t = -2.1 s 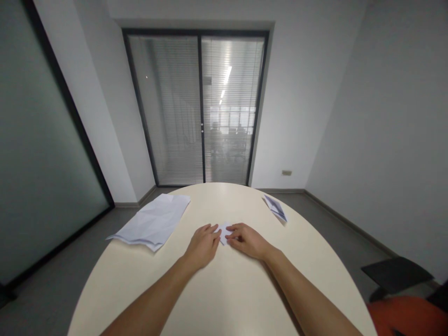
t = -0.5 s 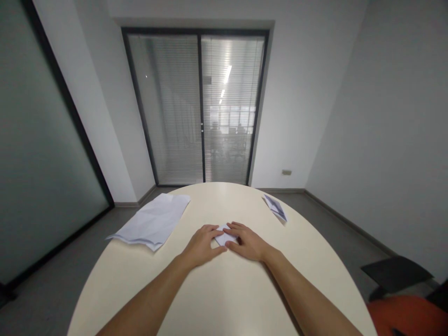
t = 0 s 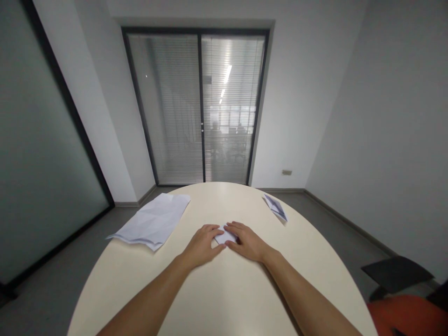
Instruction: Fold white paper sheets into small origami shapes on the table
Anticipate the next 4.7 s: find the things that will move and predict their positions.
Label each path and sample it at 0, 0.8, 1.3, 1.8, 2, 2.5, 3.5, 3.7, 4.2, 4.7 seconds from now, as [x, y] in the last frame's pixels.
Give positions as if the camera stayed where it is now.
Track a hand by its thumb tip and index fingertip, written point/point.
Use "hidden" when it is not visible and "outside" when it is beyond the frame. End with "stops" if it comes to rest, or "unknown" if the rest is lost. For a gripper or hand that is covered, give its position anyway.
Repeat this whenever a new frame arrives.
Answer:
left hand: [223, 245]/[224, 233] [218, 234]/[226, 227] [221, 234]/[223, 236] stops
right hand: [227, 243]/[223, 227] [229, 235]/[225, 215] [230, 234]/[224, 233] [227, 232]/[229, 236] [228, 231]/[229, 236] [228, 231]/[222, 228] stops

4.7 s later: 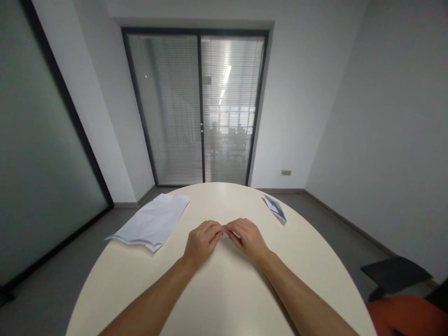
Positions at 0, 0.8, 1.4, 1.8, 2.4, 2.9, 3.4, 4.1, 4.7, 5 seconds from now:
left hand: [221, 231]/[224, 231] [210, 220]/[211, 221] [206, 217]/[206, 219] [206, 218]/[206, 218] [218, 229]/[204, 206] [219, 231]/[216, 216] [218, 230]/[216, 217] [221, 241]/[226, 225] [224, 246]/[225, 229] [224, 245]/[224, 229]
right hand: [228, 232]/[223, 230] [238, 219]/[234, 219] [238, 232]/[229, 224] [225, 244]/[222, 236] [229, 230]/[227, 232] [229, 230]/[225, 230] [229, 232]/[226, 226] [233, 230]/[229, 224] [225, 240]/[222, 226] [228, 239]/[223, 227]

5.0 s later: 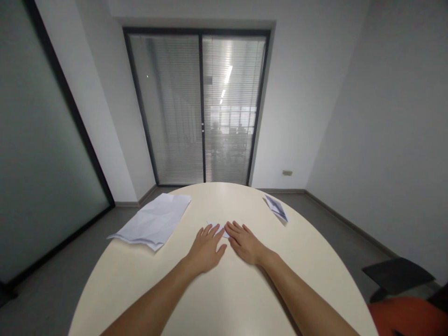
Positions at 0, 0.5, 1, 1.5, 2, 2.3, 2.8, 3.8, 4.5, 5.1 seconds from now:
left hand: [225, 245]/[225, 229] [219, 237]/[223, 234] [222, 242]/[224, 228] [221, 241]/[222, 229] [216, 237]/[216, 227] [222, 241]/[229, 234] [219, 239]/[225, 232] [214, 236]/[214, 227] [216, 236]/[209, 224] [216, 234]/[208, 223]
right hand: [230, 239]/[224, 226] [231, 238]/[220, 231] [227, 241]/[223, 227] [231, 237]/[231, 224] [232, 237]/[234, 222] [232, 237]/[228, 225] [231, 238]/[223, 231] [231, 238]/[225, 234] [230, 242]/[225, 238] [229, 245]/[223, 239]

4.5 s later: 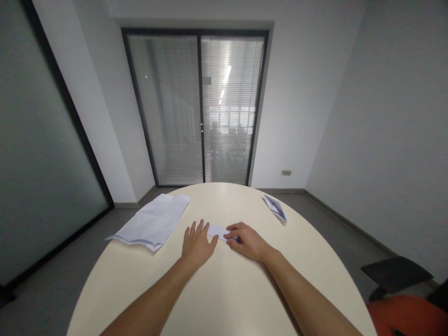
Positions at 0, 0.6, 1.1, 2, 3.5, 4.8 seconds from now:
left hand: [216, 236]/[208, 224] [215, 234]/[207, 223] [209, 232]/[207, 224] [216, 236]/[220, 229] [221, 241]/[230, 235] [213, 233]/[216, 231]
right hand: [229, 242]/[224, 238] [228, 245]/[222, 240] [228, 245]/[223, 240] [228, 243]/[222, 236] [229, 237]/[221, 231] [237, 237]/[238, 228]

